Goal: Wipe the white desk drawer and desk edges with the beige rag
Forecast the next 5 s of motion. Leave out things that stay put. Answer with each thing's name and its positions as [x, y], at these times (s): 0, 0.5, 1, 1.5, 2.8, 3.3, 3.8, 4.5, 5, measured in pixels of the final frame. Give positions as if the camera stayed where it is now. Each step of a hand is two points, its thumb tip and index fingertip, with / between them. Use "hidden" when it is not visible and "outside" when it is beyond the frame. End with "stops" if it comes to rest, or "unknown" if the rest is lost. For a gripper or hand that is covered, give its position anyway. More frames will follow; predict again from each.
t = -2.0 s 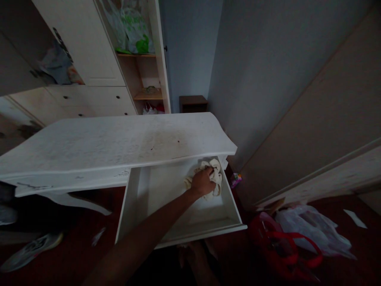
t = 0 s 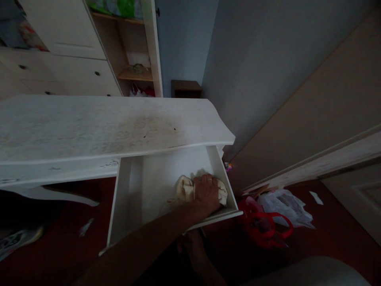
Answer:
beige rag: [199, 191] [185, 175] [141, 180] [147, 206] [138, 225] [154, 232] [195, 208] [198, 179] [196, 175]
white desk drawer: hidden [173, 191] [177, 193] [180, 192] [183, 191] [177, 191] [173, 193] stops
left hand: [218, 198]/[214, 182] [199, 176]/[195, 163] [150, 163]/[153, 155] [142, 212]/[162, 194] [132, 237]/[144, 212] [143, 253]/[172, 230] [218, 225]/[233, 212] [200, 168]/[209, 156] [202, 169]/[200, 150]

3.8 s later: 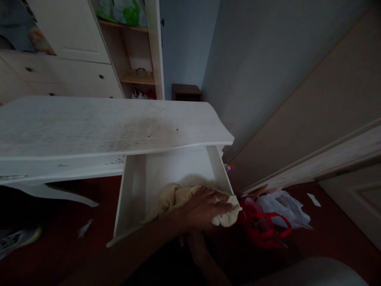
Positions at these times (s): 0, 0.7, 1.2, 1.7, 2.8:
beige rag: [196, 204] [199, 177] [197, 174] [194, 177] [198, 189]
left hand: [218, 220]/[232, 207] [200, 167]/[209, 156] [202, 168]/[200, 150] [202, 160]/[206, 152] [226, 199]/[217, 191]

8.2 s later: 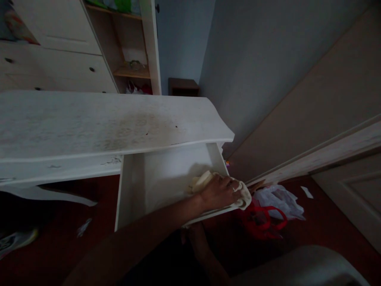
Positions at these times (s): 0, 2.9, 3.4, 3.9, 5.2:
beige rag: [223, 191] [205, 110] [155, 122] [147, 124] [147, 124]
white desk drawer: [174, 189] [179, 190] [179, 189] [179, 187] [175, 164]
left hand: [236, 196]/[238, 193] [198, 114]/[202, 99] [156, 126]/[159, 109] [115, 122]/[112, 124] [115, 127]/[114, 126]
right hand: [190, 215]/[182, 222] [182, 216]/[178, 215] [183, 217]/[179, 214] [189, 220]/[183, 225] [184, 169]/[175, 178]

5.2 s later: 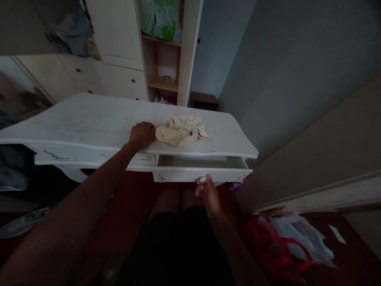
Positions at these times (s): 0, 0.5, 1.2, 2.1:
white desk drawer: [201, 170] [199, 163] [200, 162] [202, 159]
left hand: [155, 129]/[153, 128] [154, 130]/[153, 128] [151, 125]/[153, 127] [195, 134]/[185, 121]
right hand: [209, 176]/[199, 183] [205, 163]/[195, 169] [203, 157]/[197, 171] [242, 128]/[239, 136]

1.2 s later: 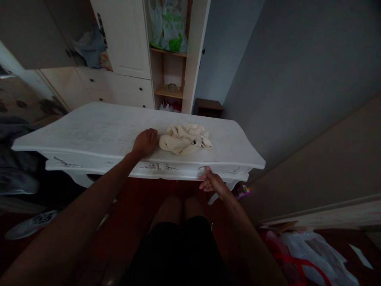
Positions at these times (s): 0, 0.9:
left hand: [156, 133]/[157, 134] [199, 143]/[189, 129]
right hand: [207, 166]/[201, 180] [248, 137]/[245, 144]

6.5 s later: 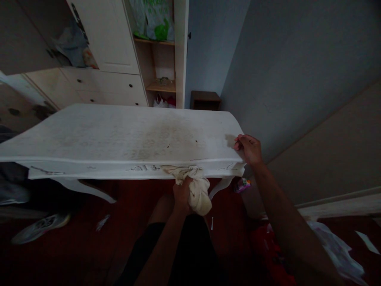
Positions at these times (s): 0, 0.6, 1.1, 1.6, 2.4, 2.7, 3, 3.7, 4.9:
beige rag: [193, 186] [151, 181] hidden hidden [188, 136] [192, 138] [198, 136] [208, 132] [207, 134]
white desk drawer: [198, 171] [198, 171] [198, 171] [198, 171] [198, 171] [198, 171] [198, 171] [194, 170] [198, 210]
left hand: [191, 176]/[190, 176] [150, 179]/[147, 180] unknown
right hand: [237, 135]/[235, 141] [237, 135]/[235, 141] [236, 135]/[234, 142] [236, 135]/[233, 142] [182, 146]/[182, 115] [185, 137]/[187, 129] [196, 132]/[198, 127] [209, 125]/[212, 122] [208, 126]/[212, 123]

